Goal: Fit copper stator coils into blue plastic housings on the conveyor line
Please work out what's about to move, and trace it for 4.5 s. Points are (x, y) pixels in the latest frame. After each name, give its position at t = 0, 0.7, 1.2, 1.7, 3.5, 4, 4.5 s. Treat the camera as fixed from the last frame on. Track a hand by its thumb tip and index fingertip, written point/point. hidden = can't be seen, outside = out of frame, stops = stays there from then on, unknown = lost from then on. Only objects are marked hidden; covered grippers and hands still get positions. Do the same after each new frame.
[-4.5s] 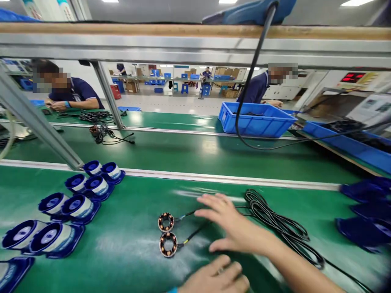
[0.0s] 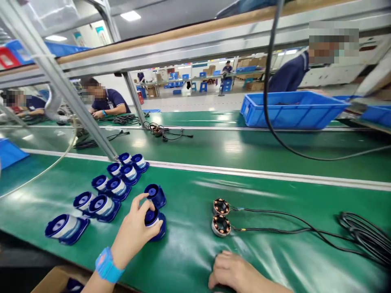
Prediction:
blue plastic housing: (155, 195) (165, 193) (166, 208) (164, 186) (151, 166) stops
blue plastic housing: (153, 223) (151, 225) (151, 225) (155, 204) (142, 179) stops
left hand: (157, 219)/(151, 213) (169, 193)/(168, 181) (175, 202)/(159, 192) (167, 195)/(167, 175) outside unknown

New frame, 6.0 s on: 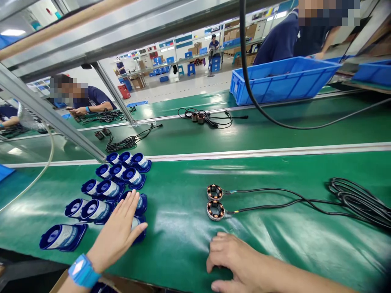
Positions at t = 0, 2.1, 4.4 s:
pair of copper stator coils with black cables: (199, 117) (213, 156) (174, 195)
left hand: (146, 224)/(141, 197) (198, 197)/(191, 175) unknown
right hand: outside/(211, 276) (210, 144)/(207, 146) (215, 132)/(212, 127)

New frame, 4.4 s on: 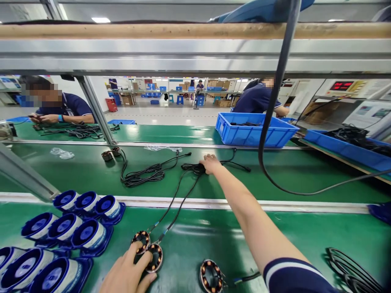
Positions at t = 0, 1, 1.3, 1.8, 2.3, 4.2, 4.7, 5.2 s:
pair of copper stator coils with black cables: (148, 249) (210, 231) (203, 233) (206, 239) stops
pair of copper stator coils with black cables: (111, 155) (111, 155) (111, 155) (111, 155) (131, 156) (158, 159) (177, 156) (172, 162)
right hand: (204, 170)/(201, 164) outside/(375, 255) outside/(384, 272) (342, 260)/(324, 228) (177, 181)/(174, 171) (198, 194)/(198, 191) (190, 199)/(196, 198) (228, 137)/(234, 131)

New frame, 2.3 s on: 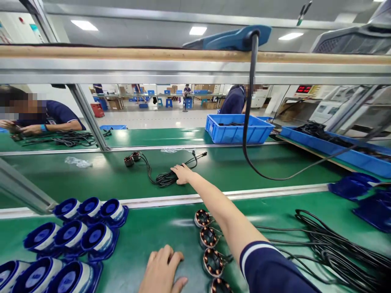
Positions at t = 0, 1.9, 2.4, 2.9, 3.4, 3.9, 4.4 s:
pair of copper stator coils with black cables: (132, 159) (159, 158) (174, 154) (173, 159) (210, 169) (222, 165) (227, 165)
right hand: (176, 181)/(171, 171) (196, 190)/(196, 186) (189, 194)/(195, 193) (219, 136)/(223, 131) (265, 137)/(260, 127) (346, 226)/(340, 211) (321, 205)/(329, 195)

